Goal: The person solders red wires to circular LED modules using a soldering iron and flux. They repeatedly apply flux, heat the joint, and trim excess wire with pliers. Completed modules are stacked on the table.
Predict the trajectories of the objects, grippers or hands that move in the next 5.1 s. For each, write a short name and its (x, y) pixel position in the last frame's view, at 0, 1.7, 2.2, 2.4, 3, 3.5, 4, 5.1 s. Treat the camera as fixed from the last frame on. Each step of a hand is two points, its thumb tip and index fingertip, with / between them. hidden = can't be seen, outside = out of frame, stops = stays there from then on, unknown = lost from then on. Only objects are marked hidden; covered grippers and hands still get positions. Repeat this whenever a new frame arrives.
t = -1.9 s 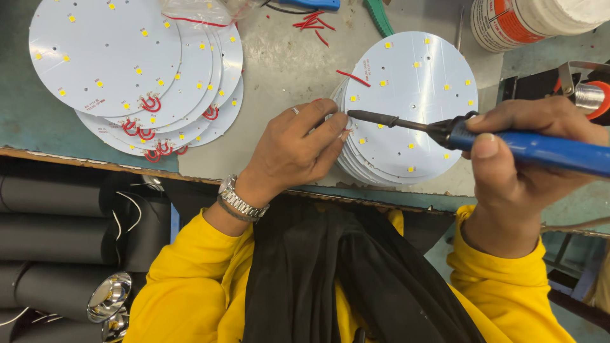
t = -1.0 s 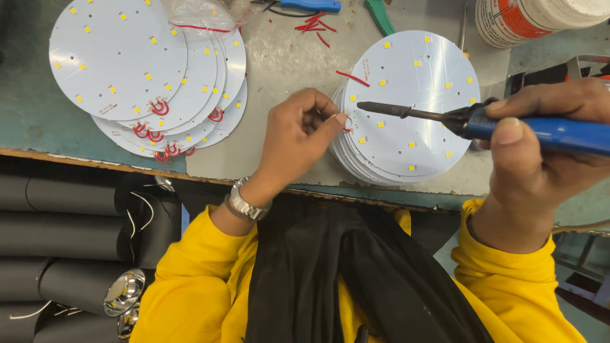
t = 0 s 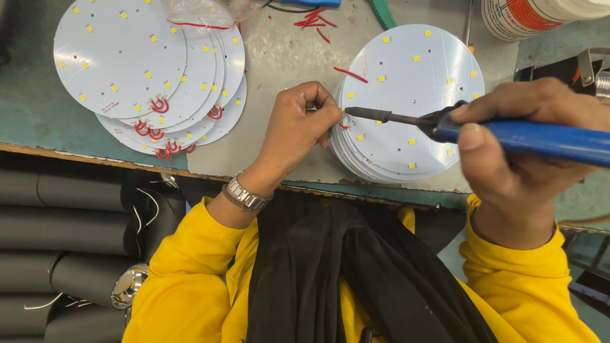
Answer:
blue soldering iron: (469, 130) hidden hidden hidden outside (417, 23) (404, 26) (422, 61)
longer red wire piece: (351, 73) (269, 65) (201, 65) stops
short red jumper wire: hidden hidden hidden hidden hidden (341, 73) (335, 72) (334, 99)
curved red jumper wire: (343, 126) (337, 86) stops
left hand: (339, 110)/(333, 115) (264, 70)/(268, 69) outside outside outside (341, 58)/(343, 60) (331, 59)/(336, 59) (328, 107)/(333, 115)

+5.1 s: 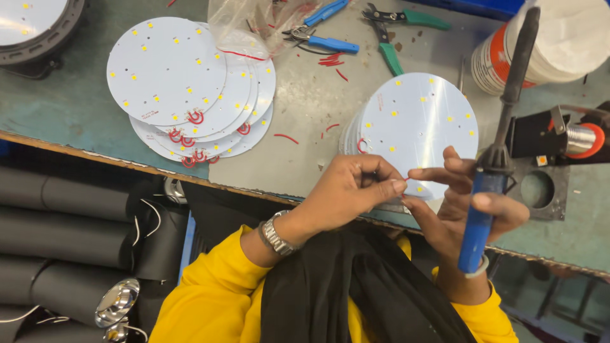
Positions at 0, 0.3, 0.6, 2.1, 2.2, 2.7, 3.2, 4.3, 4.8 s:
blue soldering iron: (496, 164) (491, 166) (496, 176) (523, 186) (520, 175) (547, 226) (548, 229) (550, 238) (520, 237)
small flux cup: (525, 169) (525, 169) (525, 169) (525, 169) (525, 169) (474, 206) (469, 213) (473, 205) (449, 205)
short red jumper wire: (405, 180) (401, 191) (403, 200) (370, 217) (369, 214) (434, 217) (437, 207) (439, 195) (414, 169)
left hand: (400, 186)/(400, 191) (397, 197)/(398, 200) (395, 211)/(401, 200) (367, 222)/(365, 221) (366, 221)/(362, 220) (422, 219)/(424, 216) (425, 210)/(432, 198) (434, 197)/(421, 191) (415, 195)/(410, 192)
right hand: (406, 201)/(478, 194) (409, 209)/(474, 201) (414, 214)/(478, 210) (446, 199)/(509, 192) (440, 191)/(503, 181) (438, 212)/(523, 229) (425, 225)/(530, 250) (439, 226)/(521, 259) (444, 248)/(491, 209)

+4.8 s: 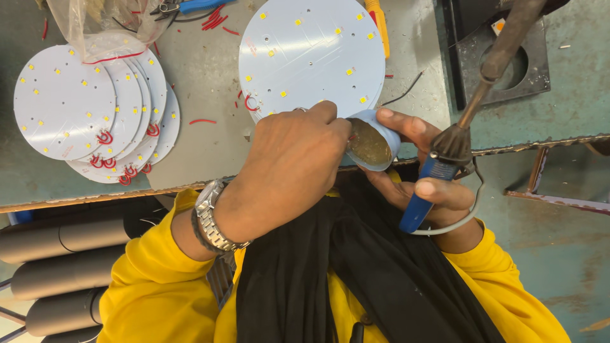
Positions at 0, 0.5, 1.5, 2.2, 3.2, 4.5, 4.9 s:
blue soldering iron: (453, 148) (520, 63) (489, 114) (443, 116) (571, 127) (450, 130) (476, 159)
small flux cup: (370, 141) (438, 85) (430, 127) stops
short red jumper wire: (322, 117) (286, 100) (310, 112) (312, 118) (272, 146) (233, 147) (231, 147)
left hand: (334, 143)/(329, 142) (290, 104)/(284, 97) (311, 117)/(302, 116) (312, 125)/(303, 121) (272, 150)/(266, 144) (241, 152)/(231, 154) (240, 151)/(230, 152)
right hand: (387, 184)/(412, 130) (420, 108)/(495, 86) (538, 99)/(553, 87) (463, 97)/(486, 92) (596, 114)/(600, 118) (445, 115)/(448, 122) (467, 142)/(470, 151)

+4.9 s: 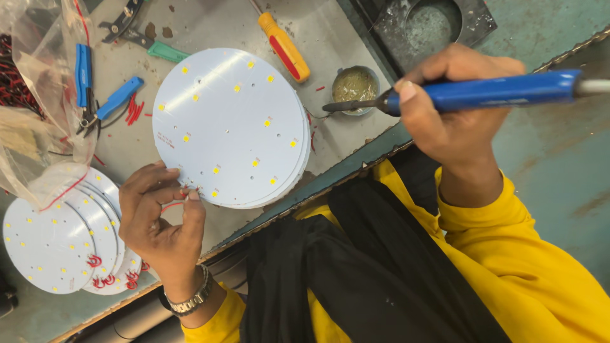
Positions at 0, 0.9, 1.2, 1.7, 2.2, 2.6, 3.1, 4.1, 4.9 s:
blue soldering iron: (419, 99) (509, 126) (506, 126) (496, 123) (568, 70) (513, 48) (387, 75) (377, 92) (383, 96)
short red jumper wire: (185, 191) (211, 176) (212, 173) (214, 172) (219, 171) (228, 158) (240, 141) (243, 148) (243, 152)
left hand: (195, 191)/(186, 196) (219, 177)/(207, 185) (218, 179)/(211, 183) (218, 177)/(210, 181) (219, 179)/(212, 180) (234, 167)/(224, 169) (245, 148)/(237, 150) (246, 154)/(233, 159) (247, 158)/(234, 164)
right hand: (401, 87)/(412, 92) (517, 113)/(535, 103) (516, 116)/(533, 106) (503, 113)/(515, 104) (608, 42)/(589, 57) (555, 3)/(524, 37) (402, 47)/(417, 30) (385, 74)/(397, 56) (394, 79)/(410, 58)

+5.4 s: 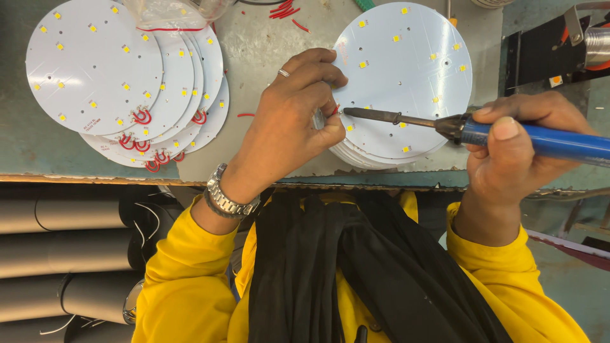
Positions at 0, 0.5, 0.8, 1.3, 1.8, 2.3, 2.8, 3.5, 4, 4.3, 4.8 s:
blue soldering iron: (477, 131) (514, 129) (511, 124) (496, 123) (563, 175) (524, 211) (544, 210) (527, 131) (487, 91) (477, 86) (479, 101)
short red jumper wire: (336, 110) (337, 109) (330, 107) (330, 105) (319, 109) (309, 115) (312, 115) (324, 108) (319, 109) stops
left hand: (333, 116)/(321, 113) (333, 116)/(321, 112) (330, 116)/(326, 110) (326, 116)/(321, 115) (316, 116)/(313, 112) (297, 124)/(294, 121) (301, 123)/(298, 119) (320, 114)/(309, 109) (314, 114)/(304, 112) (317, 119)/(304, 113) (314, 121)/(303, 117)
right hand: (508, 121)/(510, 116) (562, 117)/(550, 118) (562, 114)/(544, 116) (542, 110)/(537, 106) (607, 189)/(592, 180) (546, 208)/(544, 204) (585, 214)/(585, 210) (569, 138)/(545, 129) (532, 94)/(511, 83) (503, 106)/(492, 79) (517, 118)/(497, 89)

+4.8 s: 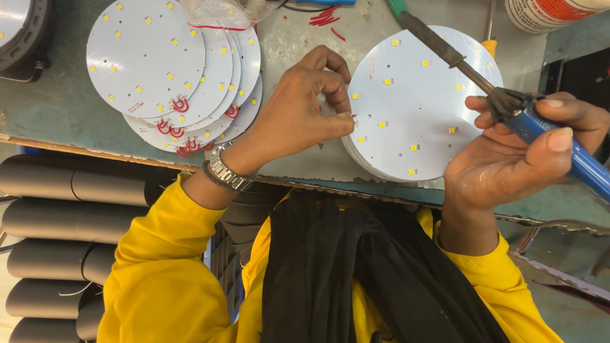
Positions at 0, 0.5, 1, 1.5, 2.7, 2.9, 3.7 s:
blue soldering iron: (524, 119) (518, 121) (509, 134) (474, 125) (473, 135) (470, 133) (521, 135)
short red jumper wire: (354, 116) (351, 115) hidden hidden hidden hidden (336, 109)
left hand: (348, 123)/(338, 117) (348, 120)/(334, 118) (347, 114)/(334, 114) (345, 111)/(330, 112) (334, 115)/(322, 113) (333, 116)/(322, 115) (327, 113)/(328, 126)
right hand: (565, 140)/(544, 109) (558, 138)/(538, 111) (561, 131)/(539, 123) (494, 112)/(483, 112) (478, 128)/(475, 124) (489, 125)/(486, 128) (572, 150)/(535, 140)

